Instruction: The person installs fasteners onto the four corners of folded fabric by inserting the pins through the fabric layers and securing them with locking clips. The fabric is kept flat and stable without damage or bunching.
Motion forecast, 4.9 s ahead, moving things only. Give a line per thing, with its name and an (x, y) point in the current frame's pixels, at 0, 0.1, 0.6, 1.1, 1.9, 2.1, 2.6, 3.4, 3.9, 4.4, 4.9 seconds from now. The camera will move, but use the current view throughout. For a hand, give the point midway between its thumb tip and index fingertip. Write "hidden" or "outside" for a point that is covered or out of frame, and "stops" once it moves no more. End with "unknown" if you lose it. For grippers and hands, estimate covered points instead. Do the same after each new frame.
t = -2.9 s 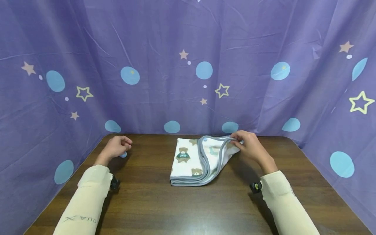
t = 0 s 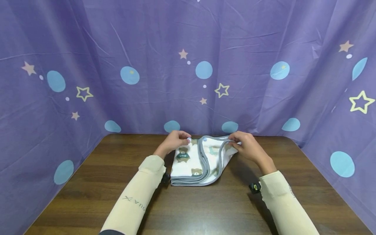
white bear-print blanket with grey trim: (204, 161) (204, 161) (209, 162) stops
small light blue fastener clip: (189, 140) (193, 140) (213, 139) (223, 136) (226, 139) (226, 138) (226, 140) (239, 157) (247, 169) (250, 174) (251, 174)
left hand: (186, 140) (190, 140) (209, 139) (219, 136) (221, 138) (222, 138) (218, 138) (179, 142) (173, 151) stops
right hand: (225, 143) (225, 143) (224, 141) (224, 142) (225, 142) (225, 142) (226, 144) (241, 160) (252, 171) (255, 179) (255, 178)

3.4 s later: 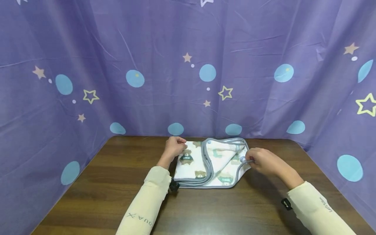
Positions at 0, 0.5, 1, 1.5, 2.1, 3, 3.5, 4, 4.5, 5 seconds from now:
small light blue fastener clip: (243, 159) (251, 172) (254, 176) stops
left hand: (183, 144) (177, 153) (177, 156) stops
right hand: (245, 163) (256, 174) (259, 181) (259, 181) (239, 163) (208, 144) (205, 143) (205, 146) (206, 147) (208, 147)

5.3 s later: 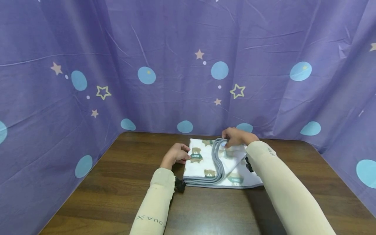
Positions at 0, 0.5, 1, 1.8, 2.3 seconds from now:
right hand: (221, 145) (235, 143) (248, 151) (270, 169) (266, 166)

